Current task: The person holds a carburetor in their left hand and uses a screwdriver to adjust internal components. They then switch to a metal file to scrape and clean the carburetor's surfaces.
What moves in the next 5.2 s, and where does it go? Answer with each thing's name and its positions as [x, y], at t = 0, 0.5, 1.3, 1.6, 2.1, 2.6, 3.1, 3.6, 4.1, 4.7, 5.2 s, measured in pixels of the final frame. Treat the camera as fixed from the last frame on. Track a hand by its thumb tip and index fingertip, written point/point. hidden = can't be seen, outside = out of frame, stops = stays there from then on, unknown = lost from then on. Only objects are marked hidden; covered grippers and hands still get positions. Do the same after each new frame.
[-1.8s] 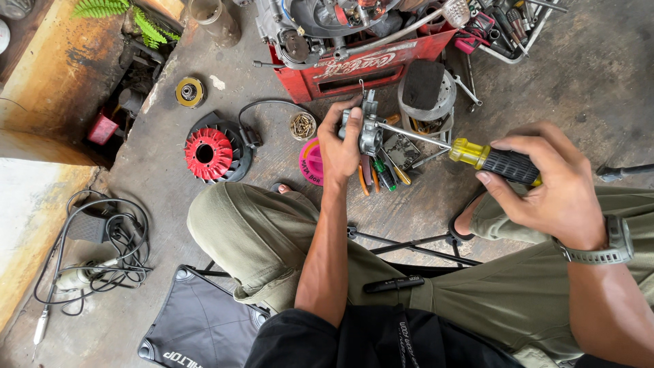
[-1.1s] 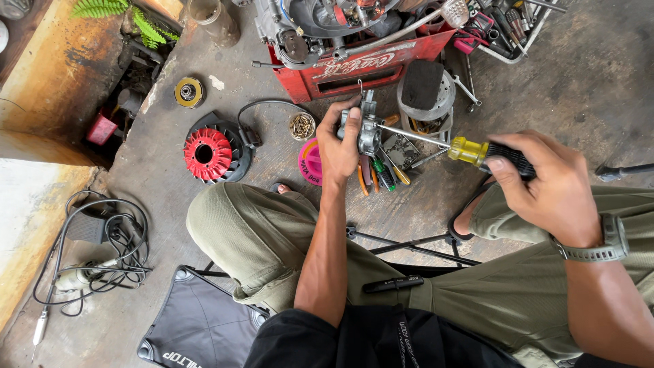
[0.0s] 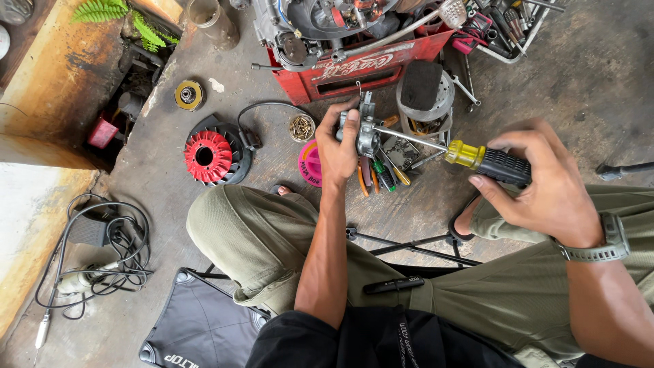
grey metal carburetor: [362, 128] [363, 127] [363, 126] [362, 126] [361, 126] [361, 126] [364, 125] [396, 151] [401, 167] stops
yellow and black screwdriver: [461, 153] [461, 153] [460, 155] [460, 154] [458, 153] [459, 153] [462, 153] [473, 206] [431, 213] [422, 211] [419, 208]
left hand: [355, 112]/[359, 103] [355, 112]/[360, 103] [355, 112]/[359, 104] [355, 112]/[360, 104] [354, 112]/[358, 102] [354, 111]/[358, 102] [355, 112]/[359, 98] [369, 136]/[394, 108] [378, 144]/[403, 126] [381, 144]/[407, 128] [380, 144]/[406, 131]
right hand: [475, 178]/[495, 142] [475, 172]/[491, 148] [471, 176]/[485, 143] [484, 164]/[485, 147] [479, 168]/[484, 144] [469, 178]/[485, 146] [473, 175]/[489, 146] [487, 244]/[550, 236] [504, 289]/[475, 275] [511, 299]/[496, 294] [534, 290]/[498, 287]

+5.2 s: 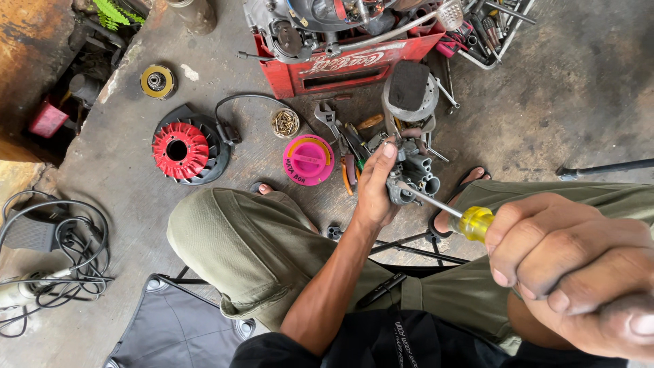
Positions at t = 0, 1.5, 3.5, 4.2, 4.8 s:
grey metal carburetor: [411, 175] [408, 193] [405, 186] stops
yellow and black screwdriver: [475, 223] [570, 242] [531, 281] [491, 272] [495, 270]
left hand: [392, 147]/[416, 134] [385, 165]/[436, 148] [387, 160]/[417, 139] [388, 163]/[417, 141] [386, 163]/[407, 140]
right hand: [649, 321]/[560, 305] [643, 352]/[619, 320] [562, 332]/[584, 348] [546, 334]/[567, 367] outside

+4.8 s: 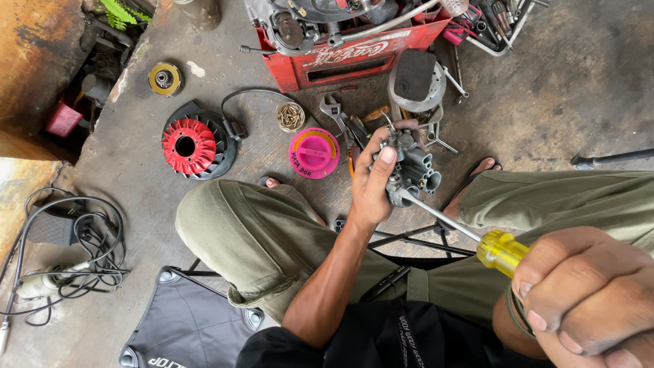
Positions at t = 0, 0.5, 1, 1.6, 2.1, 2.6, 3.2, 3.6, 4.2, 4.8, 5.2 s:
grey metal carburetor: [411, 169] [413, 168] [311, 135] [291, 136] [313, 132] [311, 138] [337, 141] [370, 138] [386, 136] [372, 126] [390, 124]
yellow and black screwdriver: [500, 250] [520, 248] [579, 109] [383, 133] [365, 140] [364, 147] stops
flat metal file with yellow and black handle: hidden hidden [378, 147] [378, 147] [378, 147] [375, 152] [389, 149] [438, 139] [412, 122] [401, 94] [421, 96]
left hand: [391, 149]/[412, 126] [392, 153]/[409, 126] [269, 127]/[294, 107] [241, 128]/[273, 104] [269, 116]/[302, 104] [269, 122]/[303, 115] [298, 121]/[331, 103] [341, 124]/[368, 99] [359, 117]/[388, 92] [336, 117]/[357, 96] [371, 118]/[377, 86]
right hand: [628, 356]/[598, 365] outside/[634, 354] outside [395, 131]/[402, 136] [386, 151]/[387, 153] [386, 176]/[391, 156] [409, 167]/[403, 146] [470, 168]/[481, 158] [471, 177]/[466, 135] [462, 149]/[445, 115] [460, 163]/[463, 116]

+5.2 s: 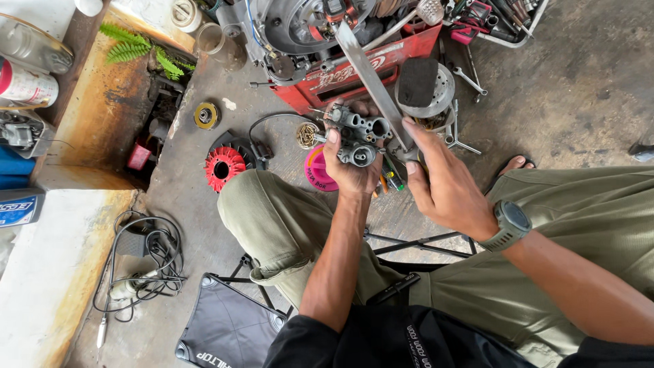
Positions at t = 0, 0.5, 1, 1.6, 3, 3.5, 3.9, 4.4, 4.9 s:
grey metal carburetor: [356, 134] [343, 136] [330, 137] [335, 142] [341, 148] [338, 152] stops
flat metal file with yellow and black handle: [383, 104] [373, 122] [370, 134] [378, 151] [383, 150] [380, 154] [381, 163] [376, 152] [375, 146]
left hand: [334, 131]/[340, 101] [321, 135]/[321, 104] [322, 140]/[303, 110] [344, 151]/[315, 119] [348, 158]/[320, 127] [339, 162]/[316, 129] [334, 161]/[311, 130] stops
right hand: [412, 163]/[403, 120] [399, 179]/[388, 128] [391, 194]/[383, 141] [383, 213]/[387, 168] [385, 218]/[387, 169] [381, 220]/[385, 174] [381, 232]/[383, 185] [377, 224]/[383, 175] [377, 216]/[383, 165]

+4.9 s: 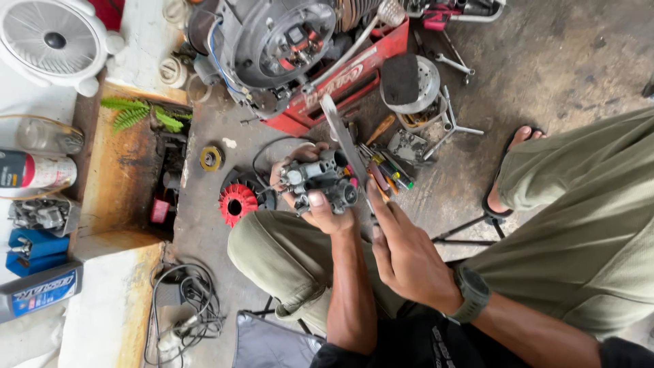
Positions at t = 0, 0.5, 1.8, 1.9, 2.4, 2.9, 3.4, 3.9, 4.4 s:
grey metal carburetor: [318, 181] [316, 182] [319, 179] [322, 180] [320, 179] [320, 182] [315, 181] [307, 189] [305, 191]
flat metal file with yellow and black handle: [356, 166] [355, 169] [365, 185] [359, 169] [362, 180] [363, 181] [358, 177] [371, 163] [351, 186]
left hand: [317, 195]/[291, 167] [312, 196]/[290, 166] [315, 190]/[296, 162] [320, 192]/[297, 163] [317, 191]/[292, 168] [316, 195]/[293, 174] [310, 194]/[290, 169] [279, 203]/[281, 164] [284, 207]/[278, 168]
right hand: [376, 231]/[369, 181] [374, 235]/[370, 187] [383, 248]/[376, 203] [378, 233]/[374, 187] [381, 242]/[374, 195] [381, 242]/[374, 195] [376, 241]/[370, 194] [389, 234]/[387, 183] [374, 250]/[368, 200]

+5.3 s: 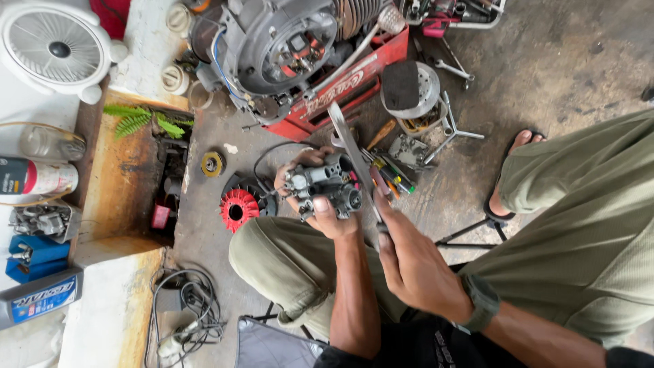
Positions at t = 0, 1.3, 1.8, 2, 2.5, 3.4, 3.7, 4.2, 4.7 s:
grey metal carburetor: [323, 185] [317, 196] [318, 206] [322, 208] [319, 204] [323, 202] [322, 203] [321, 198] [328, 192]
flat metal file with yellow and black handle: [364, 175] [420, 138] [408, 127] [388, 122] [417, 118] [376, 189] [368, 196] [362, 185] [366, 173]
left hand: [321, 200]/[296, 170] [286, 220]/[282, 169] [281, 224]/[284, 180] [293, 230]/[291, 184] [285, 222]/[288, 175] [283, 211]/[301, 167] [285, 213]/[300, 170] [301, 209]/[298, 172] [312, 203]/[302, 169]
right hand: [381, 240]/[377, 193] [426, 198]/[434, 150] [374, 222]/[366, 213] [355, 222]/[364, 222] [395, 202]/[377, 201] [397, 258]/[400, 214] [395, 266]/[389, 220] [386, 252]/[379, 208] [390, 239]/[381, 198]

